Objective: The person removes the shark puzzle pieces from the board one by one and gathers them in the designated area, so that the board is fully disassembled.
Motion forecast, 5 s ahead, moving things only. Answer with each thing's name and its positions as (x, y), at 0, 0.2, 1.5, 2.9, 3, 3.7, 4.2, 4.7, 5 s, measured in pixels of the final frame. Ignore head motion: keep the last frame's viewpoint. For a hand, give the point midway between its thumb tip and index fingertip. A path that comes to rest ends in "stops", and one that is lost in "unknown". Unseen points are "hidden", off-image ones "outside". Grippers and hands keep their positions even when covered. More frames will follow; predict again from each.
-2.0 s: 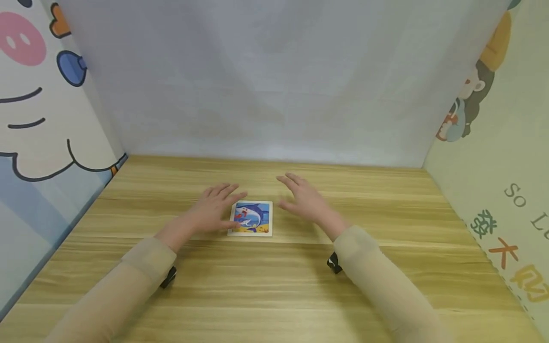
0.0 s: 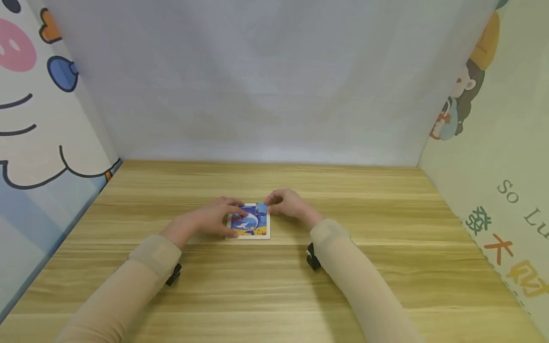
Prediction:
light blue corner puzzle piece: (262, 208) (260, 209) (259, 214) (295, 202) (300, 200) (324, 201) (327, 204) stops
right hand: (263, 206) (261, 207) (259, 213) (293, 195) (298, 193) (320, 194) (324, 198) (321, 195) (312, 191)

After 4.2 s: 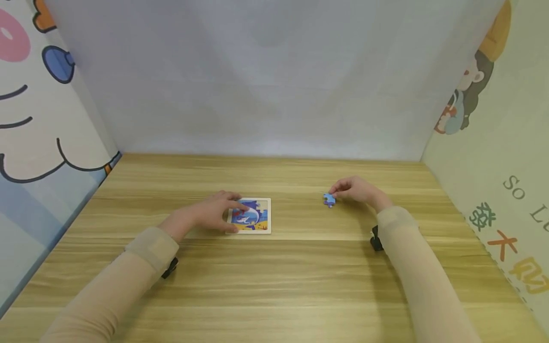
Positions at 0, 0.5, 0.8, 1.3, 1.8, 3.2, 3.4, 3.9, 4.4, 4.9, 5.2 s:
dark blue shark-back puzzle piece: (250, 204) (250, 204) (250, 204) (250, 204) (250, 204) (250, 204) (251, 204) (251, 203) (250, 200) (263, 193) (281, 187)
right hand: (325, 193) (323, 191) (314, 187) (289, 183) (266, 189) (256, 203) (256, 203) (255, 200) (256, 196) (268, 189) (285, 184)

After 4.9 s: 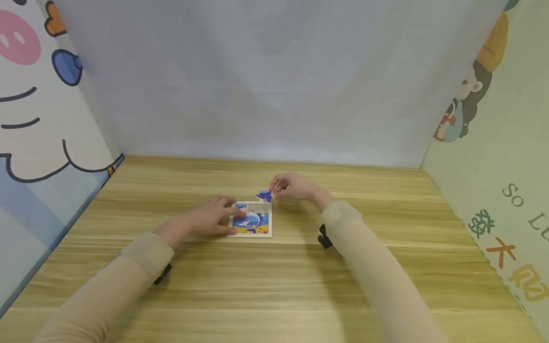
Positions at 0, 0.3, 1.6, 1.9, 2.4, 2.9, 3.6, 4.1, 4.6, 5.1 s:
dark blue shark-back puzzle piece: (264, 196) (282, 191) (309, 205) stops
right hand: (269, 193) (286, 188) (310, 199) (308, 194) (285, 183) (261, 189) (246, 204) (244, 211) (243, 210) (242, 204)

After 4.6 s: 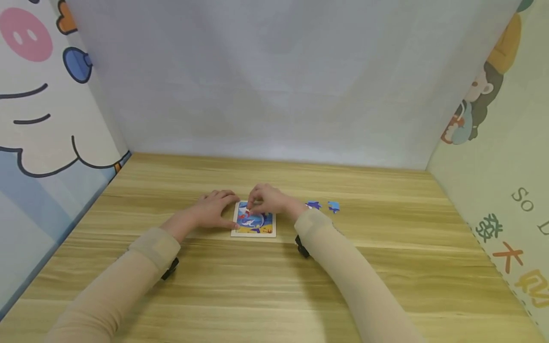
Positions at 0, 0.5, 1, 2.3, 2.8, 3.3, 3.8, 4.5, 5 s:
blue and white shark-nose puzzle piece: (244, 207) (245, 205) (245, 205) (282, 194) (295, 200) stops
right hand: (248, 209) (247, 203) (247, 200) (282, 188) (294, 194) (293, 195) (287, 191) (270, 207) (266, 217)

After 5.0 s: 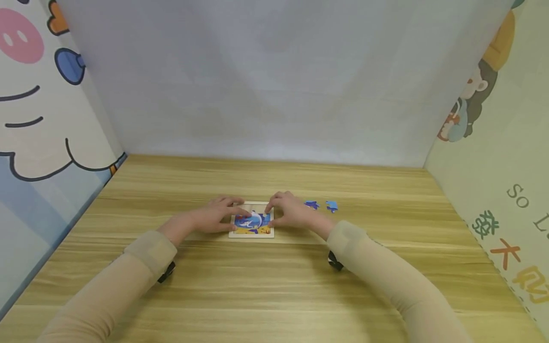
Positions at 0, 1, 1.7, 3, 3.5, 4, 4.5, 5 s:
blue striped shark-body puzzle piece: (264, 219) (264, 218) (265, 213) (311, 208) (330, 216) (334, 224) stops
right hand: (264, 217) (265, 213) (268, 208) (311, 203) (328, 210) (332, 217) (330, 215) (311, 203)

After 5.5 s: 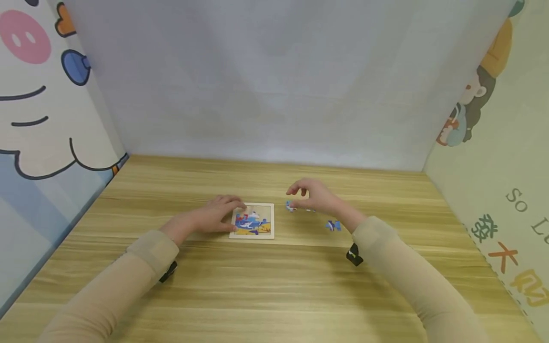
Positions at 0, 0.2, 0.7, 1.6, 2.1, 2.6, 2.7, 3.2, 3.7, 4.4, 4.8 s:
pale blue and white puzzle piece: (253, 219) (253, 219) (253, 219) (253, 219) (253, 216) (252, 215) (251, 214) (264, 209) (283, 203) (310, 210) (313, 220)
right hand: (285, 198) (274, 198) (256, 204) (253, 214) (253, 213) (253, 208) (253, 207) (263, 201) (280, 195) (306, 201) (310, 211)

